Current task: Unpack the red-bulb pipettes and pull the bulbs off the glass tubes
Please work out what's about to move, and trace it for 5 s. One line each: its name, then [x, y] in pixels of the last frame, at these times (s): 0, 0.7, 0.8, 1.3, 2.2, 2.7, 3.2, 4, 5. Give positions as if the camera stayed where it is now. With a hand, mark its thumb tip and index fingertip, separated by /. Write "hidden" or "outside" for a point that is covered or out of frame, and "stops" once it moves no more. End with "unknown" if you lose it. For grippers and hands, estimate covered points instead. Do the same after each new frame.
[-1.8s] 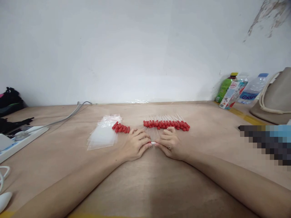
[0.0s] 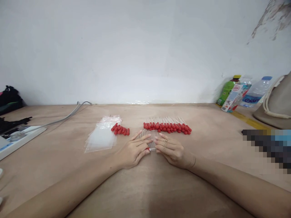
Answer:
red rubber bulb: [148, 150] [125, 122] [116, 117] [110, 122] hidden hidden hidden hidden hidden
clear glass pipette tube: [155, 149] [154, 133] [150, 132] hidden hidden hidden hidden hidden hidden
red rubber bulb: hidden hidden hidden hidden [145, 125] [142, 127] [144, 137] [150, 143] [147, 146]
clear glass pipette tube: hidden hidden hidden hidden hidden [147, 121] [156, 139] [155, 144] [155, 145]
left hand: [148, 151]/[152, 150] [125, 121]/[128, 120] [117, 117]/[120, 116] [115, 121]/[114, 121] [148, 128]/[142, 127] [142, 128]/[139, 130] [141, 138]/[141, 136] [151, 143]/[152, 143] [146, 144]/[147, 144]
right hand: [160, 152]/[153, 148] [159, 138]/[155, 135] [154, 135]/[149, 132] [133, 142]/[134, 141] [174, 142]/[173, 142] [165, 136]/[162, 134] [156, 141]/[154, 132] [155, 144]/[154, 145] [161, 145]/[158, 145]

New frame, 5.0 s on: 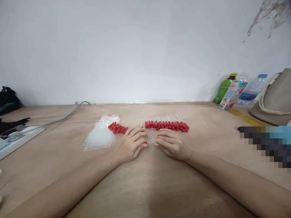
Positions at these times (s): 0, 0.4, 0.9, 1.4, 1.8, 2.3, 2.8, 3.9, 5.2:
red rubber bulb: [145, 144] [126, 121] [115, 118] hidden hidden hidden hidden hidden hidden
clear glass pipette tube: [153, 143] [155, 129] hidden hidden hidden hidden hidden hidden hidden
red rubber bulb: [142, 130] [142, 130] [142, 130] [142, 130] [142, 130] [141, 129] [141, 135] [145, 144] [110, 119]
clear glass pipette tube: [143, 123] [143, 123] [143, 123] [143, 123] [143, 123] [142, 122] [150, 132] [151, 144] [135, 141]
left hand: [144, 142]/[145, 142] [125, 123]/[128, 122] [118, 119]/[114, 118] [129, 129]/[125, 128] [130, 129]/[127, 127] [146, 130]/[140, 131] [138, 136]/[137, 134] [147, 144]/[148, 145] [116, 119]/[114, 118]
right hand: [159, 143]/[156, 143] [160, 131]/[156, 128] [135, 136]/[134, 136] [123, 146]/[132, 141] [150, 138]/[152, 135] [170, 138]/[169, 138] [155, 138]/[152, 125] [154, 145]/[152, 145] [136, 136]/[136, 136]

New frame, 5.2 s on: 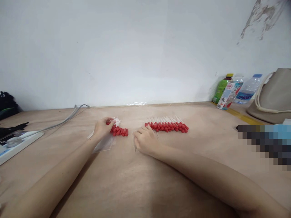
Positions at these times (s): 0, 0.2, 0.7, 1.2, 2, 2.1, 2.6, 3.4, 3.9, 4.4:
clear glass pipette tube: [135, 144] [131, 142] [127, 146] hidden hidden hidden hidden hidden hidden hidden
red rubber bulb: hidden hidden hidden [144, 124] [141, 140] [143, 141] [145, 144] [146, 149] [127, 136] [107, 121]
clear glass pipette tube: hidden hidden hidden hidden [152, 137] [154, 140] [152, 144] [152, 149] [160, 138] [133, 133]
left hand: [115, 121]/[113, 121] [115, 121]/[114, 123] [117, 119]/[117, 119] [150, 129]/[144, 126] [137, 140]/[138, 139] [138, 142]/[140, 141] [148, 146]/[149, 144] [148, 149]/[147, 151] [130, 136]/[131, 138] [111, 121]/[110, 121]
right hand: [136, 138]/[136, 138] [132, 140]/[133, 140] [129, 139]/[136, 140] [166, 134]/[164, 137] [158, 142]/[155, 129] [158, 144]/[154, 136] [154, 146]/[152, 144] [156, 151]/[152, 149] [165, 141]/[160, 138] [137, 137]/[135, 138]

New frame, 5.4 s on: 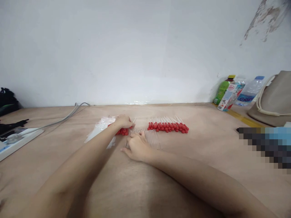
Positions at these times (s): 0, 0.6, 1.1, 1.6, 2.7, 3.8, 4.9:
red rubber bulb: [130, 126] [138, 139] [146, 144] [148, 147] [147, 153] [109, 119] hidden
clear glass pipette tube: [135, 120] [153, 137] [154, 145] [154, 147] [155, 152] [130, 140] hidden
left hand: [135, 125]/[130, 127] [140, 139]/[137, 138] [148, 145]/[149, 141] [148, 147]/[149, 147] [145, 153]/[147, 153] [115, 119]/[114, 120] [153, 128]/[149, 125]
right hand: [119, 150]/[128, 145] [164, 143]/[162, 130] [155, 145]/[152, 144] [155, 148]/[151, 149] [164, 153]/[156, 150] [128, 141]/[130, 141] [180, 145]/[178, 146]

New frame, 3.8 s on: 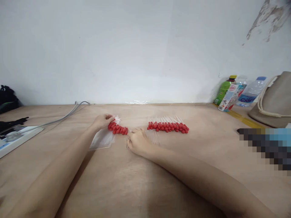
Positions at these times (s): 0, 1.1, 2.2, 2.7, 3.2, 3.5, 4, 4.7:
red rubber bulb: hidden [151, 124] [143, 139] [147, 141] [146, 146] [145, 147] [137, 142] [111, 121]
clear glass pipette tube: hidden hidden [153, 139] [152, 142] [151, 146] [152, 148] [165, 143] [144, 133]
left hand: [115, 118]/[114, 119] [153, 127]/[149, 124] [140, 142]/[142, 139] [147, 142]/[149, 140] [146, 146]/[149, 146] [146, 148]/[148, 148] [138, 141]/[140, 141] [118, 124]/[114, 124]
right hand: [128, 140]/[130, 140] [179, 145]/[178, 146] [154, 139]/[152, 138] [152, 144]/[150, 141] [156, 148]/[151, 146] [158, 149]/[152, 146] [172, 146]/[164, 142] [144, 133]/[143, 135]

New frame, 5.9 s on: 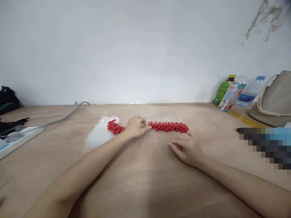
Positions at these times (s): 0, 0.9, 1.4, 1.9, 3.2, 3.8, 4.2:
red rubber bulb: [150, 124] [140, 137] [142, 143] [145, 145] [112, 117] [106, 119] hidden
clear glass pipette tube: hidden [151, 134] [149, 143] [149, 145] [149, 133] [145, 139] hidden
left hand: [150, 127]/[145, 126] [135, 138]/[136, 137] [144, 145]/[146, 139] [145, 146]/[147, 144] [115, 119]/[112, 118] [111, 118]/[109, 119] [141, 125]/[138, 125]
right hand: [170, 143]/[171, 146] [155, 139]/[153, 128] [152, 143]/[149, 142] [150, 145]/[148, 147] [151, 133]/[149, 132] [141, 148]/[146, 139] [158, 141]/[159, 141]

